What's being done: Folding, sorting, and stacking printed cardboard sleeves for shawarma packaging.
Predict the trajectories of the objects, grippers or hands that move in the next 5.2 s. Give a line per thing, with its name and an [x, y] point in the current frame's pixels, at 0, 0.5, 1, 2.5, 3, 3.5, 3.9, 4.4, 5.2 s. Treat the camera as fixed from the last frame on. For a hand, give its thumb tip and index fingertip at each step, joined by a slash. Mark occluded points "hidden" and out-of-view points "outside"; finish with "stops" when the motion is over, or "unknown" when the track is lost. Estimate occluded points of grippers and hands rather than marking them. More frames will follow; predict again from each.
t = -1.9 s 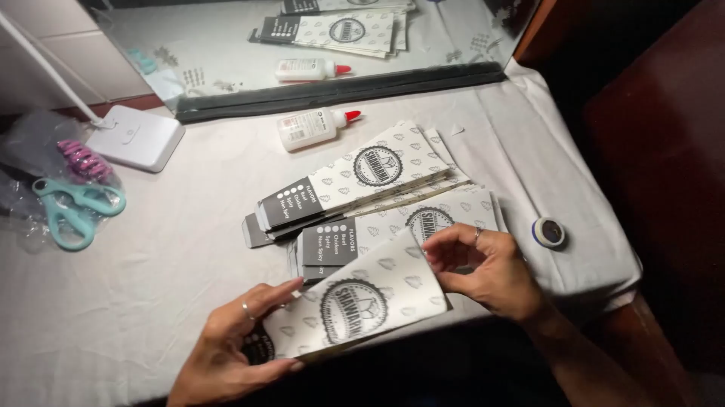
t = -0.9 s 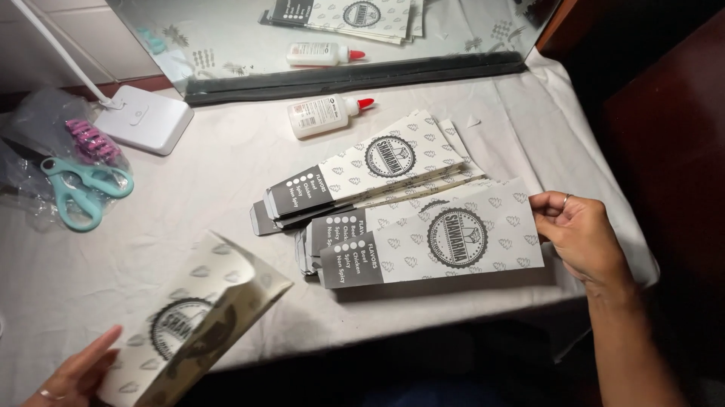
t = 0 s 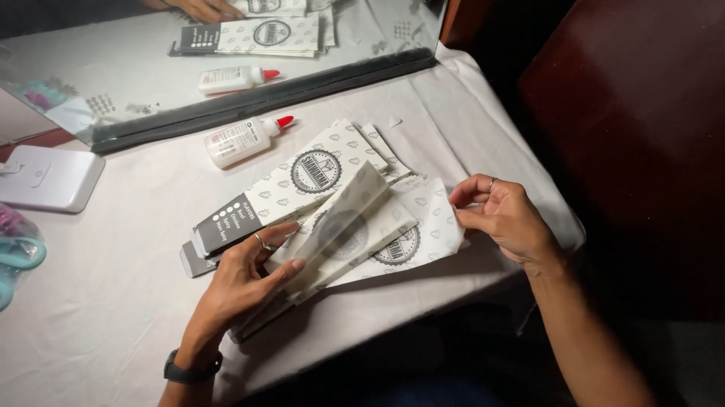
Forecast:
right hand: [450, 217]/[451, 199] [451, 236]/[444, 226] [443, 268]/[438, 237] [436, 230]/[429, 233] [441, 216]/[443, 227] [459, 232]/[453, 237] [460, 245]/[462, 246] [449, 248]/[457, 248] [455, 240]/[452, 251]

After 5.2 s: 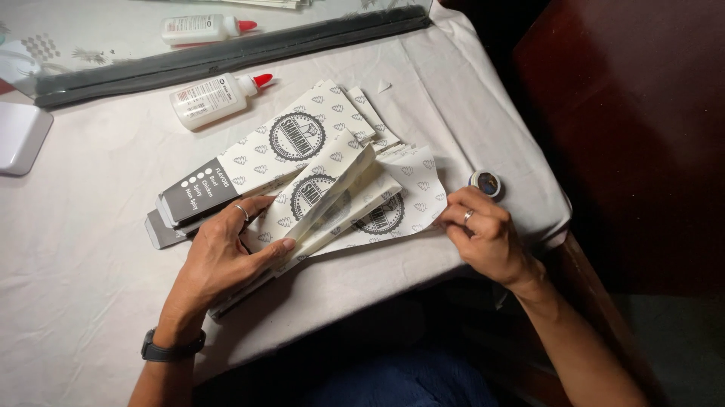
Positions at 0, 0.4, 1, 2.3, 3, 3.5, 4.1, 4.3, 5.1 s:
bundle of printed shawarma sleeves: [316, 211] [315, 211] [312, 211] [312, 233] [162, 260] [254, 251] [314, 270] [304, 279] [183, 300]
printed shawarma sleeve: [385, 211] [384, 212] [386, 212] hidden [350, 231] hidden hidden hidden hidden
printed shawarma sleeve: hidden hidden hidden [412, 183] [379, 180] [320, 199] [320, 199] [320, 199] hidden
left hand: [290, 246]/[269, 203] [292, 247]/[269, 204] [292, 248]/[270, 202] [289, 292]/[268, 200] [122, 337]/[72, 242] [219, 325]/[192, 233] [286, 337]/[263, 236] [278, 341]/[255, 246] [162, 371]/[121, 293]
right hand: [444, 214]/[440, 226] [446, 223]/[420, 227] [473, 222]/[460, 221] [410, 182]/[413, 158] [468, 176]/[465, 162] [454, 169]/[445, 162] [416, 212]/[411, 189] [412, 220]/[408, 195] [499, 173]/[506, 147]

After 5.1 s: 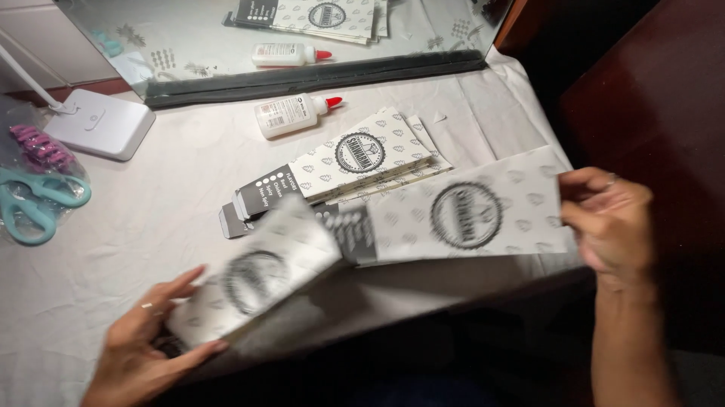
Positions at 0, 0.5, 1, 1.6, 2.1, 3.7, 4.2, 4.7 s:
bundle of printed shawarma sleeves: [249, 285] [190, 298] stops
printed shawarma sleeve: [451, 217] [442, 229] [418, 249] [446, 338] [461, 127] [457, 157] [458, 155] [434, 200]
printed shawarma sleeve: hidden hidden hidden [387, 211] [391, 225] [397, 226] [399, 236] [391, 242]
left hand: [223, 347]/[201, 270] [383, 285]/[379, 245] [384, 250]/[377, 244] [348, 195]/[339, 192] [364, 238]/[360, 236] [367, 241]/[380, 234] [385, 257]/[386, 231] [377, 250]/[390, 253]
right hand: [548, 205]/[555, 181] [546, 212]/[547, 189] [534, 203]/[537, 193] [515, 361]/[492, 349] [540, 157]/[512, 154] [590, 153]/[587, 154] [601, 148]/[599, 146] [550, 159]/[538, 153]

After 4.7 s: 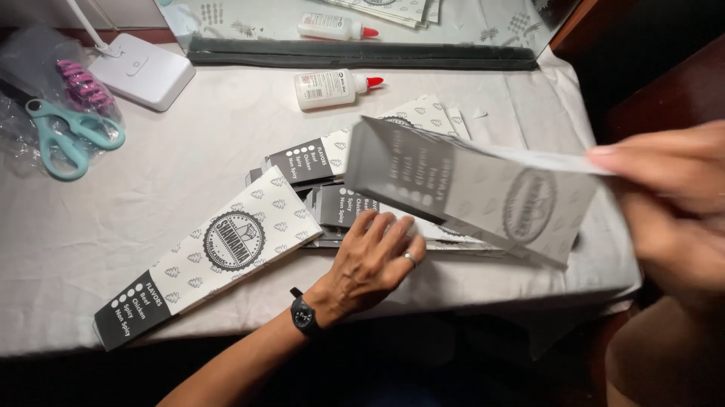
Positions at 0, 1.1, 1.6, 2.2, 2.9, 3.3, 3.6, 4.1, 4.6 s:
bundle of printed shawarma sleeves: [215, 253] [215, 253] [215, 253] [209, 253] [344, 275] [150, 288] [306, 286] [371, 285] [359, 283]
printed shawarma sleeve: [481, 190] [407, 214] [407, 214] [407, 214] [407, 214] hidden hidden hidden hidden
printed shawarma sleeve: hidden hidden hidden hidden [459, 240] [437, 217] [433, 208] stops
left hand: [404, 234]/[417, 239] [390, 233]/[393, 190] [394, 237]/[393, 189] [210, 301]/[175, 222] [310, 313]/[304, 220] [118, 354]/[94, 256] [251, 342]/[250, 258] [334, 331]/[336, 246] [328, 332]/[328, 246]
right hand: [607, 165]/[597, 157] [431, 233]/[423, 190] [431, 236]/[432, 186] [441, 248]/[427, 188] [441, 233]/[439, 213] [528, 217]/[528, 200] [489, 220]/[488, 201] [455, 253]/[453, 222] [452, 248]/[462, 205]

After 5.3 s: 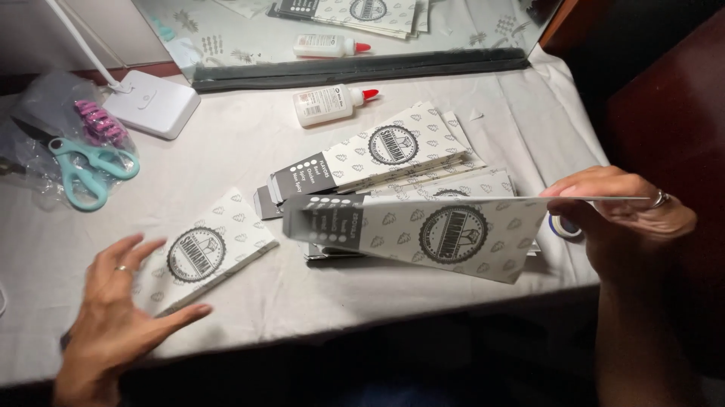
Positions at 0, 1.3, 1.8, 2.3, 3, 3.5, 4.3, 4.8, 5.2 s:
printed shawarma sleeve: [425, 232] [440, 242] [471, 252] [512, 133] [448, 177] [445, 186] [420, 212] [412, 219] [411, 220]
printed shawarma sleeve: hidden hidden [434, 181] [416, 242] [429, 228] [424, 223] hidden hidden hidden
left hand: [203, 315]/[167, 247] [433, 229]/[397, 234] [408, 198]/[382, 196] [397, 203]/[403, 204] [413, 237]/[411, 249] [429, 253]/[413, 248] [389, 226]/[381, 216] [390, 241]/[386, 236] [383, 230]/[364, 250]
right hand: [554, 205]/[569, 206] [483, 230]/[494, 222] [538, 254]/[529, 255] [641, 152]/[649, 157] [550, 138]/[545, 149] [545, 151]/[542, 157] [482, 189]/[454, 195] [442, 255]/[443, 238] [439, 265]/[449, 221]

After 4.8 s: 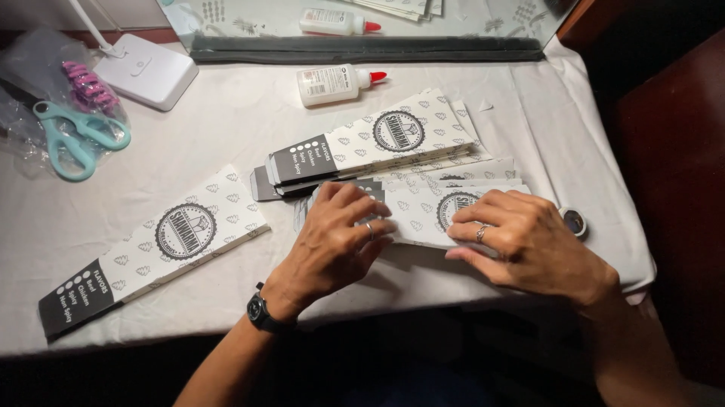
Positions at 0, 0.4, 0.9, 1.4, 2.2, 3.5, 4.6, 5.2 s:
bundle of printed shawarma sleeves: [164, 246] [164, 246] [164, 246] [164, 246] [164, 246] [188, 202] hidden [430, 224]
left hand: [397, 234]/[393, 229] [390, 222]/[369, 241] [386, 251]/[378, 222] [399, 248]/[396, 192] [401, 246]/[397, 200] [124, 243]/[97, 259] [401, 169]/[408, 173] [377, 253]/[390, 245]
right hand: [449, 252]/[451, 235] [443, 261]/[458, 217] [450, 257]/[446, 195] [434, 261]/[429, 183] [463, 243]/[485, 187] [519, 221]/[537, 158] unknown

